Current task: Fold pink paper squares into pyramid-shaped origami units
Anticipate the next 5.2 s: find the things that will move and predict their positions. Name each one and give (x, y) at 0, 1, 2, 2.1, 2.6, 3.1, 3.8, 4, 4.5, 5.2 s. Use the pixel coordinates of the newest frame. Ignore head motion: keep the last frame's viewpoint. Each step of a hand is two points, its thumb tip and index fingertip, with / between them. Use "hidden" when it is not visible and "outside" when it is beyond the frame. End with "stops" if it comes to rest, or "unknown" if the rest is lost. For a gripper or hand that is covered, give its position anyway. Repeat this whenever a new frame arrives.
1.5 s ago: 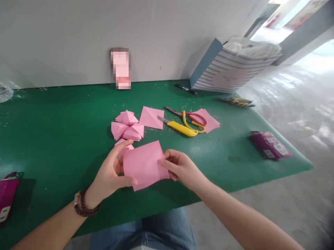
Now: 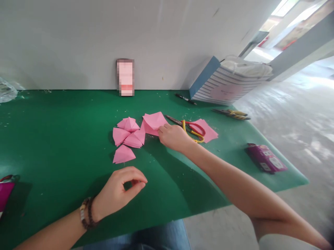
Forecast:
pink paper square: (150, 129) (151, 128) (147, 148) (142, 163) (143, 181) (147, 179) (149, 169) stops
left hand: (143, 181)/(147, 185) (142, 180)/(146, 185) (131, 172)/(127, 144) (125, 162)/(123, 144) (135, 171)/(134, 159) (149, 202)/(147, 191) (139, 179)/(143, 179) (140, 180)/(147, 177) (140, 181)/(149, 178) (138, 182)/(150, 177)
right hand: (160, 135)/(161, 136) (159, 130)/(162, 134) (163, 150)/(165, 144) (156, 159)/(160, 150) (163, 193)/(158, 185) (158, 186)/(152, 182) (155, 173)/(150, 173) (155, 173)/(148, 170) (156, 173)/(147, 169) (157, 174)/(147, 170)

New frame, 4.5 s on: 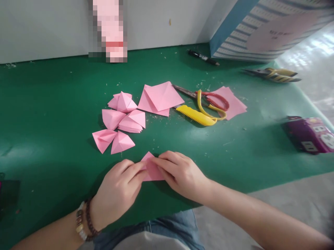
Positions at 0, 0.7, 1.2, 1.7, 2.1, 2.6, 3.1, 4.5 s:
left hand: (140, 175)/(152, 170) (138, 174)/(153, 168) (136, 170)/(149, 165) (136, 171)/(151, 162) (137, 173)/(151, 167) (141, 174)/(151, 169) (143, 175)/(151, 167) (132, 169)/(150, 171)
right hand: (160, 165)/(149, 159) (162, 165)/(150, 159) (162, 166)/(150, 160) (163, 165)/(150, 160) (163, 164)/(150, 159) (166, 166)/(158, 160) (149, 224)/(141, 202) (150, 180)/(150, 186)

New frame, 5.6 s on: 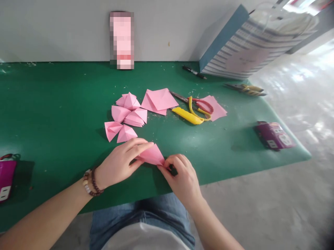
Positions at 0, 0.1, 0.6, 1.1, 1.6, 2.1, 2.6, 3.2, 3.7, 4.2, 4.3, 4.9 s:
pink paper square: (151, 154) (153, 162) (149, 165) (151, 164) (146, 157) stops
left hand: (140, 156)/(153, 145) (140, 156)/(151, 153) (135, 160)/(141, 169) (143, 179)/(141, 177) (139, 172)/(140, 174) (140, 159)/(142, 159) (139, 160)/(144, 157) (138, 159)/(145, 157) (139, 167)/(142, 160) (138, 167)/(141, 161) (138, 168)/(141, 161) (137, 166)/(144, 156)
right hand: (163, 162)/(166, 168) (164, 165)/(165, 170) (177, 175)/(164, 169) (167, 167)/(160, 168) (153, 150)/(149, 150) (145, 146)/(146, 147) (144, 145)/(147, 148) (145, 145)/(147, 148) (160, 181)/(156, 182) (157, 191)/(150, 185) (157, 188)/(151, 181) (169, 166)/(170, 162)

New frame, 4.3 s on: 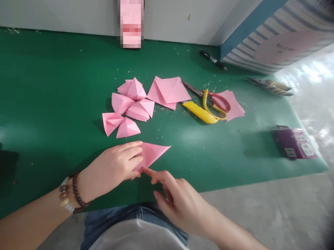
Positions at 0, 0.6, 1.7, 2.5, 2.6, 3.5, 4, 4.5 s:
pink paper square: (147, 154) (148, 155) (147, 156) (147, 156) (147, 156) (154, 160) (151, 173) (152, 160)
left hand: (139, 168)/(143, 162) (138, 167)/(146, 156) (136, 161)/(146, 158) (134, 158)/(145, 157) (134, 159)/(144, 158) (143, 168)/(157, 157) (139, 170)/(138, 180) (139, 172)/(141, 175)
right hand: (159, 193)/(153, 186) (175, 170)/(176, 166) (164, 152)/(165, 159) (146, 172)/(145, 180) (145, 171)/(145, 178) (169, 158)/(168, 163) (171, 177)/(162, 172) (158, 165)/(156, 157)

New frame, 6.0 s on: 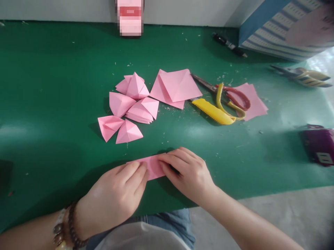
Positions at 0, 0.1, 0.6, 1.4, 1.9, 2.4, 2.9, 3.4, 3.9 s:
left hand: (141, 183)/(149, 172) (140, 183)/(149, 173) (139, 182)/(148, 171) (137, 177)/(145, 175) (133, 178)/(142, 178) (134, 178)/(146, 172) (128, 174)/(146, 174) (135, 175)/(146, 178) (137, 176)/(143, 177)
right hand: (163, 159)/(156, 159) (163, 159)/(156, 159) (163, 159)/(156, 159) (166, 163)/(160, 160) (155, 233)/(148, 217) (167, 214)/(165, 199) (181, 187)/(178, 188) (147, 180)/(146, 188) (175, 170)/(172, 162)

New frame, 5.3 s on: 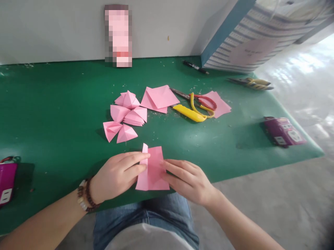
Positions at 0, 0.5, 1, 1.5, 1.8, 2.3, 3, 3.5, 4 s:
pink paper square: (151, 169) (150, 162) (150, 155) stops
left hand: (139, 165)/(147, 167) (147, 175)/(139, 175) (141, 159)/(148, 156) (146, 166)/(154, 161) (145, 165)/(153, 161) (144, 170)/(152, 161) (141, 164)/(153, 158) (145, 162)/(153, 160) (144, 163)/(150, 162)
right hand: (168, 178)/(162, 176) (166, 167)/(165, 166) (163, 151)/(158, 152) (162, 150)/(157, 150) (163, 150)/(157, 150) (164, 151)/(156, 151) (164, 150)/(156, 150) (173, 153)/(165, 151) (158, 192)/(152, 181)

